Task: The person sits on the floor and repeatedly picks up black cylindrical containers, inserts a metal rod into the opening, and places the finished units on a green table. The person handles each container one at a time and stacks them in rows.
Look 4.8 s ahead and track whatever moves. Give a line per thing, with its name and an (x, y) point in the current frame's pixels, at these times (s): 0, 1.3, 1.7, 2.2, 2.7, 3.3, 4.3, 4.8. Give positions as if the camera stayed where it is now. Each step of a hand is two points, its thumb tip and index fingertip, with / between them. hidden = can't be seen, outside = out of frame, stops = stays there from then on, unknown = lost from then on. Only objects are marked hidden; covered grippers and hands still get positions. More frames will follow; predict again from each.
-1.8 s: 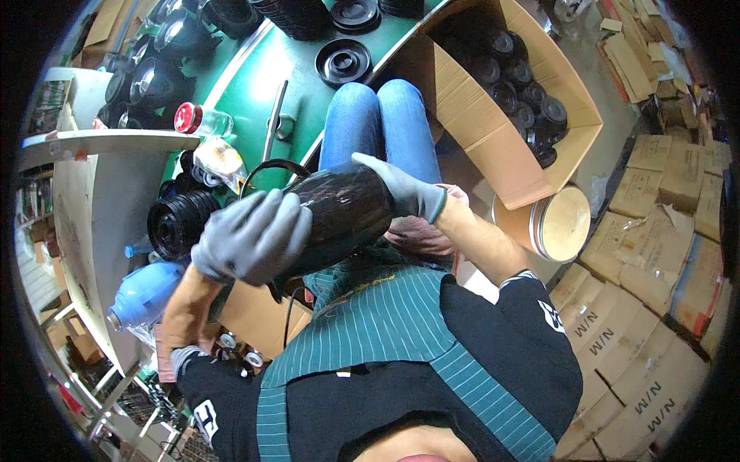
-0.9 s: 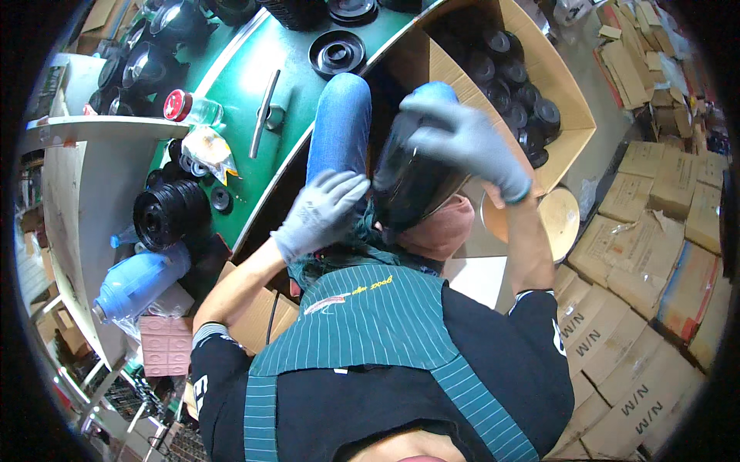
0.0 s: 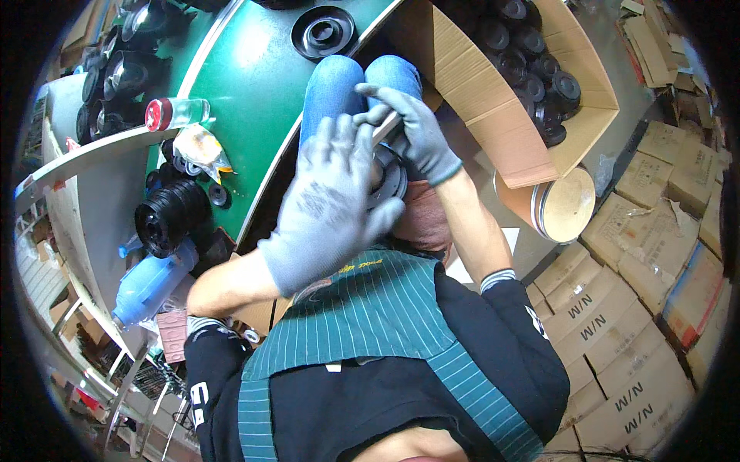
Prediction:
black thermos jug: (379, 191) (379, 191) (370, 202) stops
metal T-handle wrench: (379, 134) (352, 171) (250, 99) (256, 99) (345, 153) (362, 153) (361, 144) (357, 168)
round black base cap: (376, 176) (360, 184) (361, 182) (351, 184) (351, 187) (366, 188) (371, 178) (356, 190)
left hand: (390, 202)/(371, 127) (379, 74)/(387, 94) (262, 112)/(240, 96) (269, 124)/(243, 104) (325, 162)/(339, 133) (351, 174)/(340, 138) (385, 174)/(341, 142) (330, 167)/(362, 137)
right hand: (373, 123)/(363, 96) (428, 218)/(393, 174) (369, 229)/(376, 155) (362, 235)/(360, 175) (464, 127)/(414, 90) (382, 88)/(354, 88) (343, 88)/(318, 89) (435, 124)/(406, 113)

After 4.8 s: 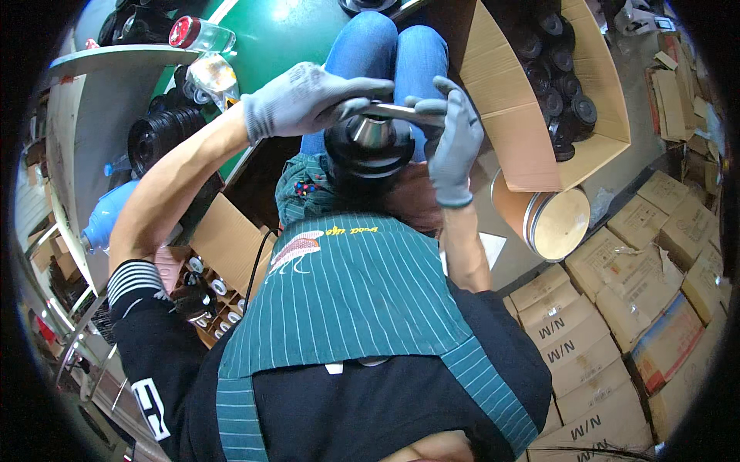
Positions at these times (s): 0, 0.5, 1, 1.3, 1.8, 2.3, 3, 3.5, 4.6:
black thermos jug: (367, 164) (372, 151) (301, 34) outside outside outside outside outside hidden
black thermos jug: hidden hidden hidden hidden hidden hidden hidden (273, 32) (302, 94)
metal T-handle wrench: (376, 114) (285, 32) (284, 37) stops
round black base cap: (369, 139) (370, 129) outside hidden hidden hidden hidden hidden hidden
left hand: (348, 108)/(389, 86) (290, 45)/(273, 37) (283, 87)/(237, 65) outside outside unknown
right hand: (462, 93)/(434, 78) (370, 183)/(383, 115) outside outside outside outside outside (316, 72)/(313, 30) outside

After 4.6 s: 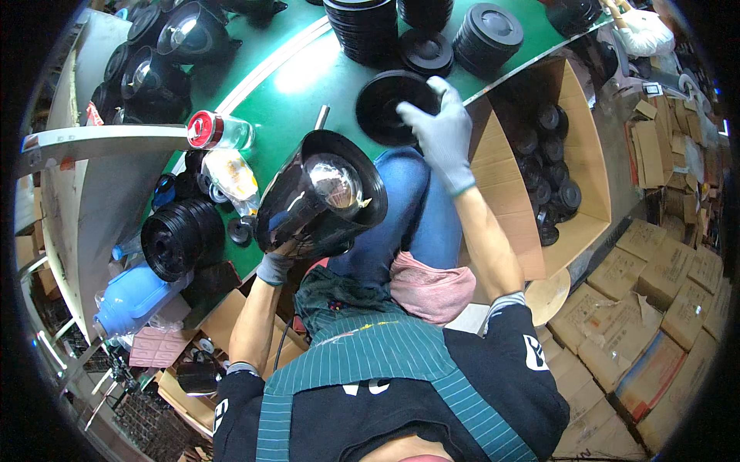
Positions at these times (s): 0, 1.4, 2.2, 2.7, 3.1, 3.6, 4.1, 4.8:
black thermos jug: (318, 199) (333, 272) (312, 236) (332, 267) (425, 256) (404, 277) stops
metal T-handle wrench: (320, 122) (320, 122) (320, 122) (320, 122) (320, 122) (345, 141) (436, 248) (427, 281)
round black base cap: (397, 107) (398, 310) (409, 252) (413, 263) (466, 234) (414, 260) (424, 272) (419, 295)
left hand: (302, 238)/(306, 220) (322, 294)/(345, 260) (268, 245)/(269, 212) (294, 295)/(320, 262) (375, 297)/(397, 267) (344, 165)/(338, 136) (425, 271)/(439, 219) (434, 218)/(447, 197)
right hand: (399, 115)/(421, 90) (409, 337)/(392, 314) (446, 245)/(407, 228) (378, 269)/(385, 224) (459, 236)/(449, 222) (504, 247)/(479, 196) (467, 206)/(450, 184) (473, 321)/(454, 331)

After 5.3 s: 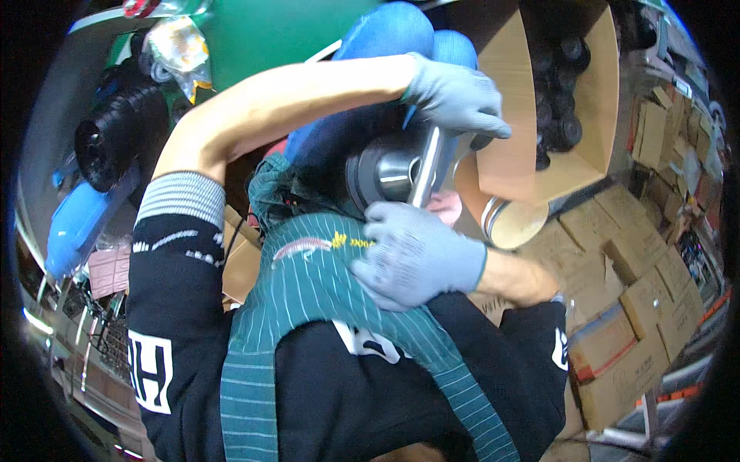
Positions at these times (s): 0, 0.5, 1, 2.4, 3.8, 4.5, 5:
black thermos jug: (361, 173) (361, 173) (361, 173) (437, 63) hidden hidden hidden
metal T-handle wrench: (425, 171) (411, 182) hidden (269, 27) outside outside outside
round black base cap: (390, 173) (390, 171) (418, 169) (537, 82) hidden hidden hidden
left hand: (499, 146)/(481, 146) (487, 41)/(481, 34) (428, 142)/(402, 142) (305, 116)/(276, 57) unknown
right hand: (358, 282)/(380, 268) (545, 104)/(464, 72) (510, 52)/(440, 4) (538, 118)/(512, 77) (250, 21)/(255, 19) unknown

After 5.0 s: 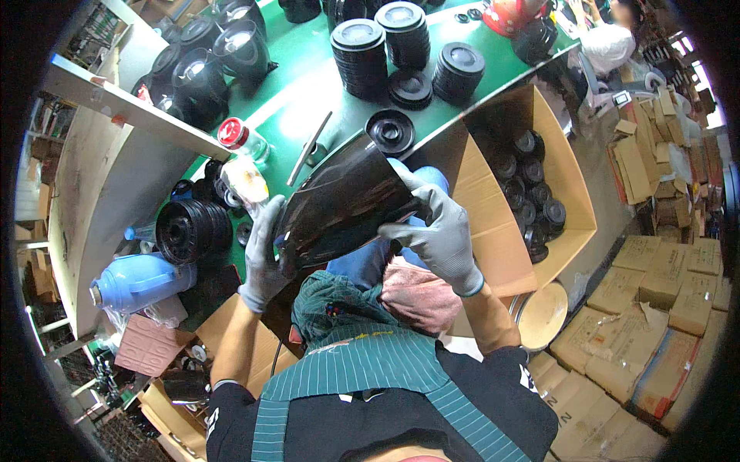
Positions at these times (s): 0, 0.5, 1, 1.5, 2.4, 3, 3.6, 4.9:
black thermos jug: (345, 202) (311, 210) (319, 202) (329, 221) (337, 267) (345, 272) (416, 262) (395, 281)
metal T-handle wrench: (311, 150) (311, 150) (311, 150) (311, 150) (311, 150) (311, 150) (311, 150) (392, 237)
round black base cap: (390, 132) (389, 132) (372, 152) (385, 210) (397, 271) (405, 266) (423, 243) (405, 261)
left hand: (294, 238)/(279, 201) (291, 239)/(293, 225) (291, 228)/(296, 215) (293, 240)/(309, 229) (311, 255)/(336, 234) (312, 259)/(343, 234) (331, 231)/(342, 212) (418, 248)/(409, 195)
right hand: (379, 232)/(394, 185) (394, 126)/(421, 111) (369, 175)/(382, 141) (385, 251)/(398, 225) (389, 227)/(352, 245) (380, 254)/(381, 221) (420, 218)/(432, 202) (434, 187)/(407, 178)

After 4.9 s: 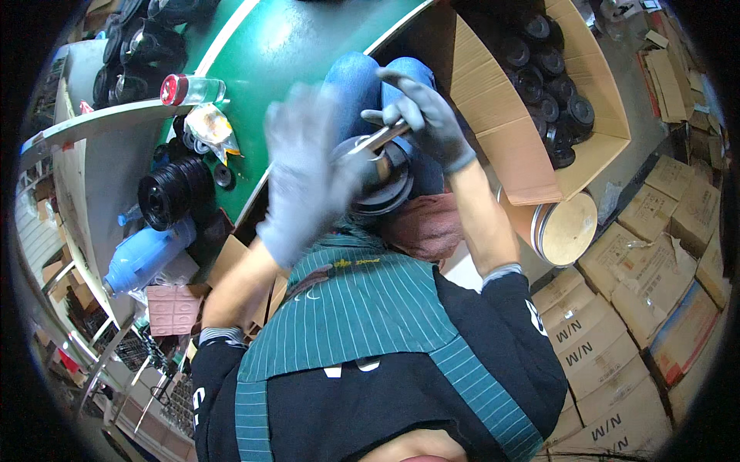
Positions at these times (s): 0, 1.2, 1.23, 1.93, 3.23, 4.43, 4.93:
black thermos jug: (376, 191) (376, 191) (376, 191) (376, 191) (237, 2) outside outside
black thermos jug: (175, 4) (175, 4) (175, 4) (175, 4) (175, 4) outside (146, 9)
metal T-handle wrench: (372, 144) (375, 163) (376, 150) (366, 143) hidden (257, 90) (257, 90)
round black base cap: (375, 177) (373, 179) (381, 182) (353, 186) outside hidden hidden
left hand: (376, 162)/(352, 96) (360, 99)/(348, 86) (374, 147)/(347, 127) (344, 123)/(332, 133) (234, 53)/(173, 25) outside (159, 59)/(153, 36)
right hand: (397, 79)/(362, 75) (441, 56)/(376, 57) (436, 53)/(371, 55) (366, 162)/(396, 169) (381, 125)/(374, 82) (414, 221)/(390, 193) (283, 67)/(221, 7)

